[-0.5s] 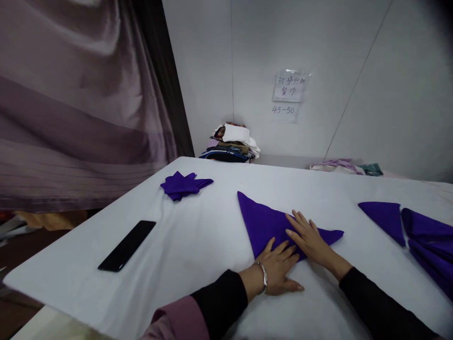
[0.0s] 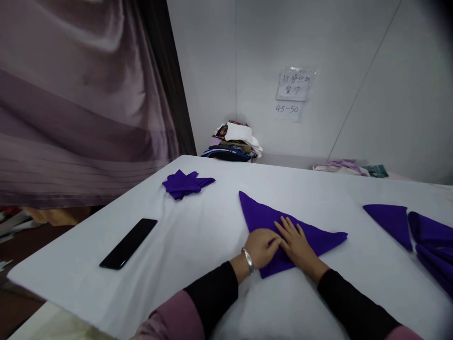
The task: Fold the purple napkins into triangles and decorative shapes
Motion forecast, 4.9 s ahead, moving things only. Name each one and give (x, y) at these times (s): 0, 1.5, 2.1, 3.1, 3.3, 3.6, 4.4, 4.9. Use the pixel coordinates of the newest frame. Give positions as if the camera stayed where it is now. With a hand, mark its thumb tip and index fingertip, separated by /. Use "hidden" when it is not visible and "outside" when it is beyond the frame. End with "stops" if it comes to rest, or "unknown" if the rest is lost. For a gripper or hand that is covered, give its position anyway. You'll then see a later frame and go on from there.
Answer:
left hand: (280, 239)/(283, 241) (235, 185)/(234, 182) (272, 238)/(265, 216) (241, 182)/(235, 181) (246, 188)/(240, 185) (271, 233)/(262, 214) (281, 248)/(270, 224) (289, 267)/(288, 242)

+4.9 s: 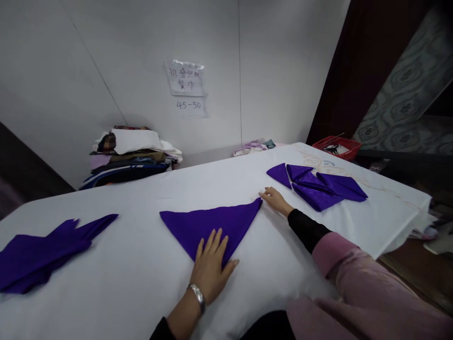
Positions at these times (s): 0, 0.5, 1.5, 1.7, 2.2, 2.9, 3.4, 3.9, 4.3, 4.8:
left hand: (232, 258)/(227, 236) (227, 267)/(227, 250) (232, 270)/(231, 251) (234, 270)/(229, 248) (194, 223)/(181, 216) (180, 208)/(167, 205) (161, 202)/(156, 204) (208, 242)/(197, 227) (186, 221)/(175, 213) (167, 208)/(160, 205)

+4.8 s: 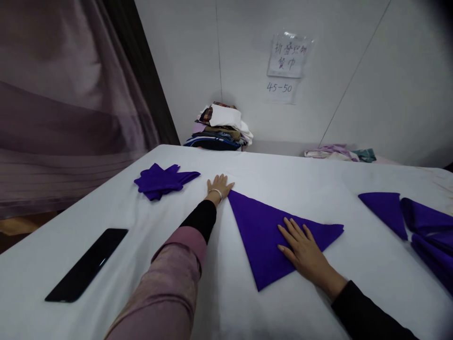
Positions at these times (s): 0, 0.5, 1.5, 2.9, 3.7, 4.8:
left hand: (232, 183)/(227, 177) (261, 246)/(257, 219) (242, 192)/(236, 182) (251, 206)/(241, 192) (246, 197)/(238, 189) (278, 285)/(280, 258)
right hand: (279, 247)/(276, 225) (279, 246)/(277, 225) (279, 247)/(276, 225) (279, 246)/(276, 225) (279, 247)/(276, 225) (322, 220)/(317, 212)

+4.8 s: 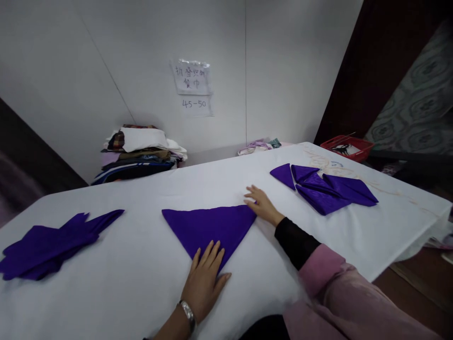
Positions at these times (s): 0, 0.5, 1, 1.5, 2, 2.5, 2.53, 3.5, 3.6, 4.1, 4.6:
purple triangular napkin: (212, 229) (212, 229) (212, 229) (212, 229) (212, 229) (213, 246) (212, 246) (205, 247) stops
left hand: (228, 273)/(226, 250) (219, 274)/(221, 261) (217, 274)/(220, 278) (216, 275)/(218, 279) (208, 277)/(214, 278) (183, 299)/(185, 299) (185, 298)/(186, 297) (215, 292)/(206, 253) stops
right hand: (246, 203)/(244, 199) (260, 198)/(263, 203) (260, 197)/(262, 201) (263, 201)/(264, 203) (264, 204)/(264, 207) (273, 230)/(276, 231) (273, 230)/(275, 230) (165, 227)/(170, 212) (165, 222)/(170, 209) (165, 217)/(170, 205) (167, 232)/(170, 216)

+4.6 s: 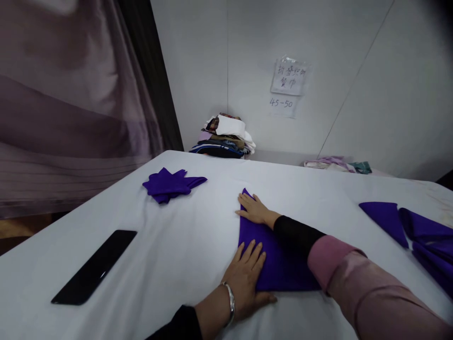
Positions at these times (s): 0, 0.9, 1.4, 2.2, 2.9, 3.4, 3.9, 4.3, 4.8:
left hand: (275, 302)/(269, 253) (276, 299)/(267, 253) (277, 296)/(266, 252) (270, 286)/(265, 247) (269, 284)/(265, 249) (270, 289)/(270, 253) (274, 304)/(272, 262) (271, 271)/(265, 243) (261, 216)/(252, 201)
right hand: (236, 212)/(238, 198) (248, 236)/(247, 215) (259, 253)/(258, 226) (379, 266)/(365, 247) (363, 279)/(342, 266) (366, 287)/(346, 261) (292, 295)/(284, 257) stops

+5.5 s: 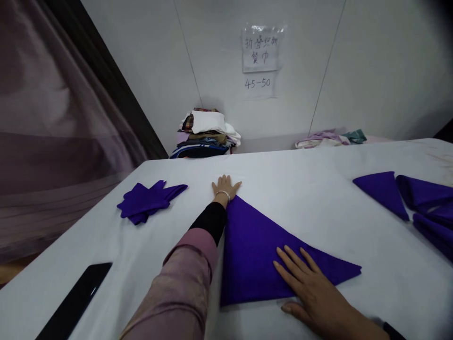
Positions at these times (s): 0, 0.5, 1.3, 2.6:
left hand: (239, 182)/(229, 176) (260, 261)/(252, 228) (264, 273)/(254, 240) (257, 265)/(253, 240)
right hand: (284, 305)/(273, 264) (284, 306)/(273, 263) (262, 265)/(264, 232) (361, 269)/(345, 264)

